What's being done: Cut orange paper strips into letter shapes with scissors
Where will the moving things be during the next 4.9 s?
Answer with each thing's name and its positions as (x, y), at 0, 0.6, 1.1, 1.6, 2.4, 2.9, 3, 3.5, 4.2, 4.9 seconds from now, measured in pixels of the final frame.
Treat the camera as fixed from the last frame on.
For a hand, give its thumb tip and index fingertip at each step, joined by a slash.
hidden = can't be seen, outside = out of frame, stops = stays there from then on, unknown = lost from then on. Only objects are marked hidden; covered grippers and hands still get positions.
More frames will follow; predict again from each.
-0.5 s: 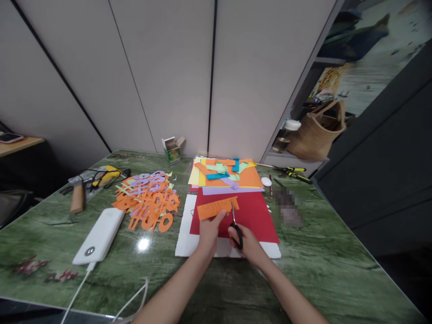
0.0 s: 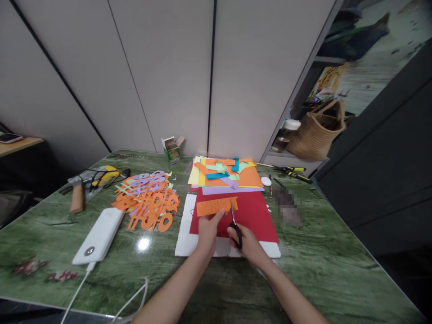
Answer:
black-handled scissors: (235, 228) (234, 227) (237, 226) (238, 227) (237, 227) (237, 227) (237, 228) (237, 232) (246, 225) (241, 228)
right hand: (229, 228)/(232, 240) (228, 228)/(232, 241) (230, 225)/(232, 239) (231, 225)/(234, 240) (230, 227)/(234, 240) (229, 229)/(235, 241) (230, 230)/(235, 241) (235, 228)/(231, 244) (246, 224)/(242, 237) (239, 223)/(236, 240)

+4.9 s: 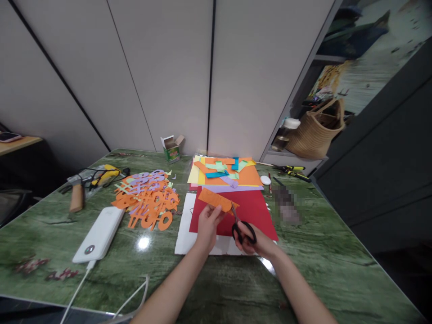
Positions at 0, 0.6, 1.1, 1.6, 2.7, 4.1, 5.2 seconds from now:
orange paper strip: (217, 201) (219, 201) (220, 201) (220, 201) (228, 210) (242, 198) (241, 199)
black-handled scissors: (240, 226) (240, 226) (241, 226) (241, 226) (251, 215) (263, 212) (263, 212)
left hand: (220, 207)/(220, 208) (222, 208)/(221, 210) (222, 208)/(219, 212) (222, 208)/(220, 211) (235, 219)/(234, 213) (244, 236)/(244, 224) (237, 228)/(239, 228)
right hand: (238, 221)/(236, 238) (238, 222)/(237, 237) (237, 224)/(238, 238) (237, 225)/(239, 238) (241, 219)/(244, 218) (254, 209)/(258, 210) (253, 209)/(257, 210)

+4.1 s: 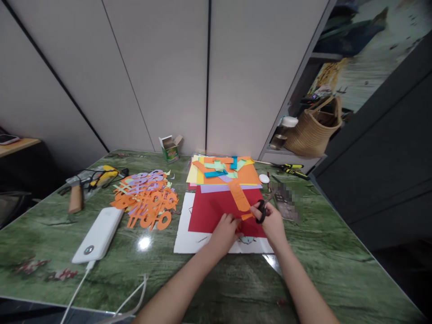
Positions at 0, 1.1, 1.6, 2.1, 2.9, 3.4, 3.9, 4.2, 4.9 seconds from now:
orange paper strip: (240, 197) (239, 197) (240, 197) (238, 200) (234, 213) (231, 210) (221, 202) (225, 205) (230, 213)
black-handled scissors: (261, 211) (261, 210) (261, 210) (261, 210) (255, 214) (254, 213) (252, 225) (248, 235) (248, 236)
left hand: (243, 235)/(243, 223) (235, 227)/(237, 227) unknown
right hand: (252, 208)/(256, 208) (251, 208)/(255, 208) (252, 208)/(256, 208) (250, 209)/(255, 209) (245, 216)/(248, 215) (244, 216)/(247, 215) (247, 227)/(251, 236) (246, 240)/(255, 254) (246, 243)/(256, 256)

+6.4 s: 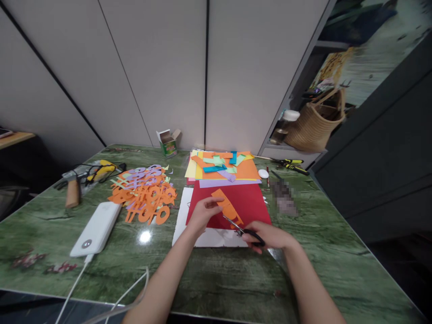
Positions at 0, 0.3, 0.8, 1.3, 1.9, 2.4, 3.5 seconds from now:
orange paper strip: (227, 206) (226, 205) (224, 202) (223, 200) (220, 198) (221, 199) (211, 194)
black-handled scissors: (244, 231) (244, 230) (244, 229) (243, 227) (241, 226) (241, 226) (235, 224)
left hand: (223, 208)/(223, 200) (222, 207)/(222, 198) (220, 204)/(220, 196) (220, 203)/(219, 195) (218, 202)/(216, 193) (218, 202)/(217, 194) (209, 197)/(204, 190)
right hand: (242, 238)/(253, 248) (242, 236)/(253, 247) (240, 233)/(252, 244) (239, 231)/(250, 244) (237, 229)/(248, 242) (236, 230)/(247, 242) (230, 228)/(234, 235)

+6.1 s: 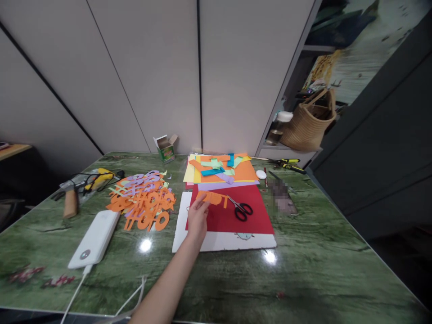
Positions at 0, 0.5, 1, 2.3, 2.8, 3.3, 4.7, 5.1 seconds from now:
thin pink pen: hidden hidden (323, 179) (290, 191) (297, 208) (298, 204) (294, 200) (285, 204)

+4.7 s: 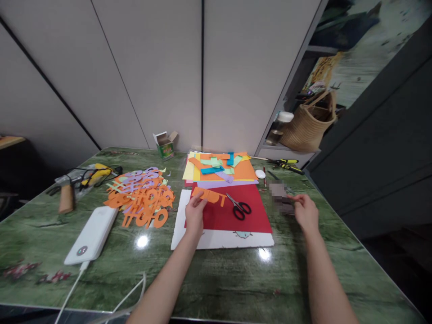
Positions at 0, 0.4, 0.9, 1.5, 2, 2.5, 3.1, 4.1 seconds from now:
thin pink pen: (292, 200) (283, 203) stops
right hand: (299, 203)/(295, 199) (292, 194)/(290, 188) (294, 193)/(292, 190) (295, 192)/(291, 191) (293, 193)/(294, 190) (288, 193)/(292, 190) (250, 206)/(252, 204) (249, 206)/(248, 208)

